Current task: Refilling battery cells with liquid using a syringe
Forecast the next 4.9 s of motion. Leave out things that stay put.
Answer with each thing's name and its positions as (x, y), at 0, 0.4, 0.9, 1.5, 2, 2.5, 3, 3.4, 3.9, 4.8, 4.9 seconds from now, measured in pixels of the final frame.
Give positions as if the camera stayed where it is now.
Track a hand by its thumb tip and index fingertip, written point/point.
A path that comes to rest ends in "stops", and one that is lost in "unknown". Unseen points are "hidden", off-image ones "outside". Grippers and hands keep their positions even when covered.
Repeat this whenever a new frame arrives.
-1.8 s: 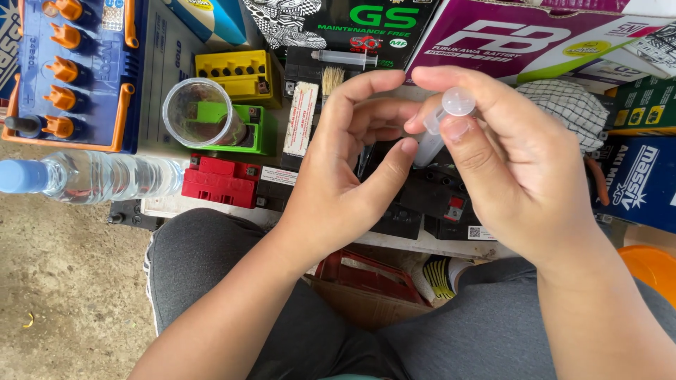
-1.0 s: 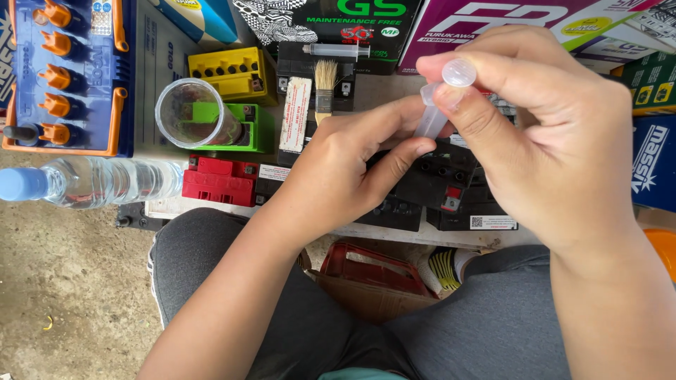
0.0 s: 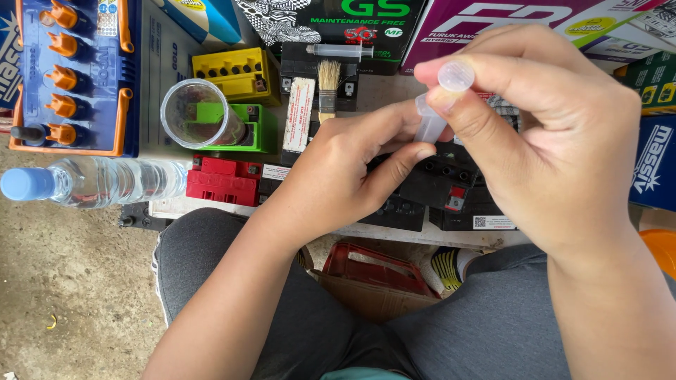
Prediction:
large clear plastic syringe with green needle hub: (434, 111) (441, 116) (444, 117) (447, 118) (452, 115) (459, 113) (463, 113) (465, 111) stops
left hand: (428, 154)/(435, 122) (431, 155)/(439, 130) (432, 158)/(441, 132) (434, 159)/(449, 122) (434, 158)/(447, 123) (436, 158)/(449, 125) (438, 158)/(450, 131) (437, 159)/(450, 128) (436, 156)/(448, 128) (436, 158)/(453, 126) (436, 159)/(454, 128)
right hand: (440, 77)/(431, 65) (449, 90)/(439, 77) (455, 84)/(453, 77) (462, 78)/(462, 73) (477, 72)/(477, 52) (483, 67)/(484, 45) (475, 71)/(477, 43) (460, 77)/(461, 44) (457, 92)/(461, 54) (443, 111)/(444, 64) (442, 112)/(442, 66)

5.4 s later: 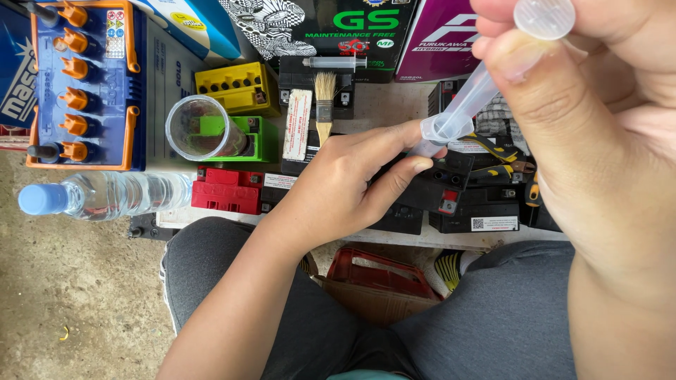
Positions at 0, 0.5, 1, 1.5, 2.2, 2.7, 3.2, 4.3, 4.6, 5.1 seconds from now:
large clear plastic syringe with green needle hub: (451, 120) (461, 117) (542, 102) (411, 146) (293, 186) (271, 181) (266, 178) (275, 171) (272, 169) (465, 68)
left hand: (425, 164)/(442, 140) (429, 165)/(439, 128) (374, 167)/(385, 167) (355, 180)/(365, 118) (268, 174)/(303, 160) (248, 166)/(282, 159) (248, 163)/(281, 160) (256, 174)/(290, 167) (254, 169)/(287, 164) (313, 217)/(354, 204)
right hand: (420, 128)/(417, 79) (441, 128)/(437, 107) (571, 71)/(574, 40) (431, 153)/(439, 125) (344, 282)/(301, 159) (317, 265)/(272, 162) (292, 249)/(283, 166) (318, 196)/(316, 170) (311, 185)/(305, 164) (549, 62)/outside

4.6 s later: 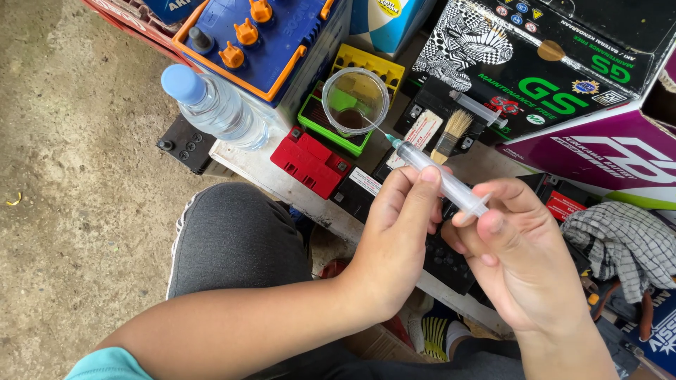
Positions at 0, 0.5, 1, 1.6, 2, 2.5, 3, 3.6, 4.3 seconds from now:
large clear plastic syringe with green needle hub: (444, 182) (671, 194) outside (673, 239) (641, 231) (646, 232) (631, 242) (641, 238) (636, 212)
left hand: (430, 174)/(449, 182) (525, 259)/(541, 261) (545, 197)/(557, 233) (547, 185)/(553, 214) (548, 178)/(555, 202) (548, 177)/(552, 198) (548, 177)/(549, 195) (548, 181)/(546, 199) (556, 191)/(553, 194)
right hand: (490, 219)/(481, 196) outside outside outside outside/(638, 178) outside/(652, 182) (661, 250)/(620, 201) outside/(646, 191) (674, 192)/(674, 166)

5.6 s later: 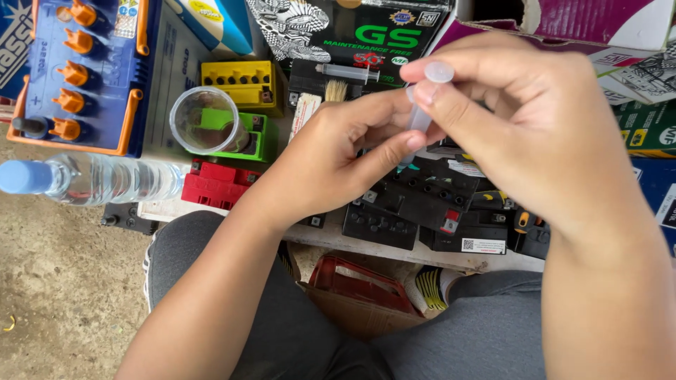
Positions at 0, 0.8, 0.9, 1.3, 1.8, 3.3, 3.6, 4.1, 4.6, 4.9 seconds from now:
large clear plastic syringe with green needle hub: (420, 114) (430, 118) (429, 117) (428, 117) (428, 116) (435, 116) stops
left hand: (421, 144)/(442, 108) (426, 152)/(441, 117) (425, 154)/(440, 120) (426, 153)/(439, 122) (426, 153)/(436, 121) (429, 156)/(438, 132) (427, 157)/(438, 129) (428, 158)/(441, 128) (431, 161)/(441, 138) (429, 162)/(439, 143)
right hand: (421, 88)/(406, 73) (433, 92)/(427, 79) (432, 89)/(427, 75) (430, 87)/(433, 71) (433, 79)/(436, 70) (447, 68)/(451, 60) (450, 65)/(456, 60) (455, 60)/(461, 55) stops

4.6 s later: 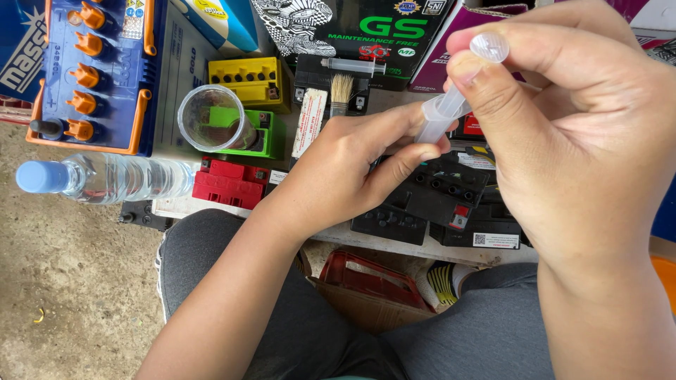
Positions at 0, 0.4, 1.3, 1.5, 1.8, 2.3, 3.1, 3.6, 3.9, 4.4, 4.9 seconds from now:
right hand: (454, 46)/(460, 42) (454, 48)/(457, 41) (453, 49)/(459, 37) (453, 50)/(458, 37) (451, 50)/(456, 38) (450, 58)/(456, 39) (454, 56)/(460, 36) (453, 61)/(460, 35) (446, 62)/(454, 37) (446, 66)/(452, 38) (442, 61)/(449, 28)

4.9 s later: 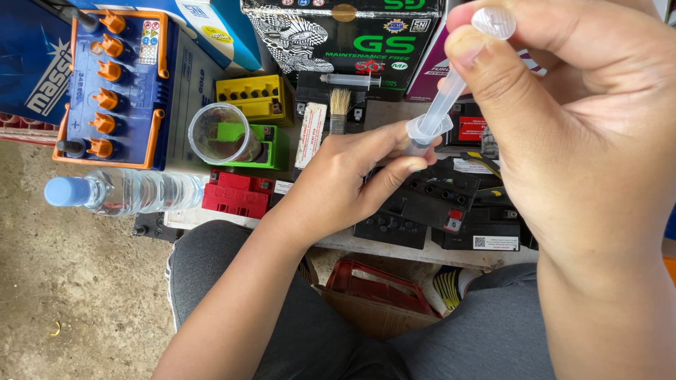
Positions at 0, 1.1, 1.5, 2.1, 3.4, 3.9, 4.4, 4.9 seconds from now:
right hand: (418, 76)/(423, 46) (416, 80)/(418, 47) (413, 83)/(416, 49) (409, 86)/(411, 49) (399, 96)/(400, 52) (397, 97)/(397, 53) (394, 99)/(392, 53) (411, 117)/(407, 68)

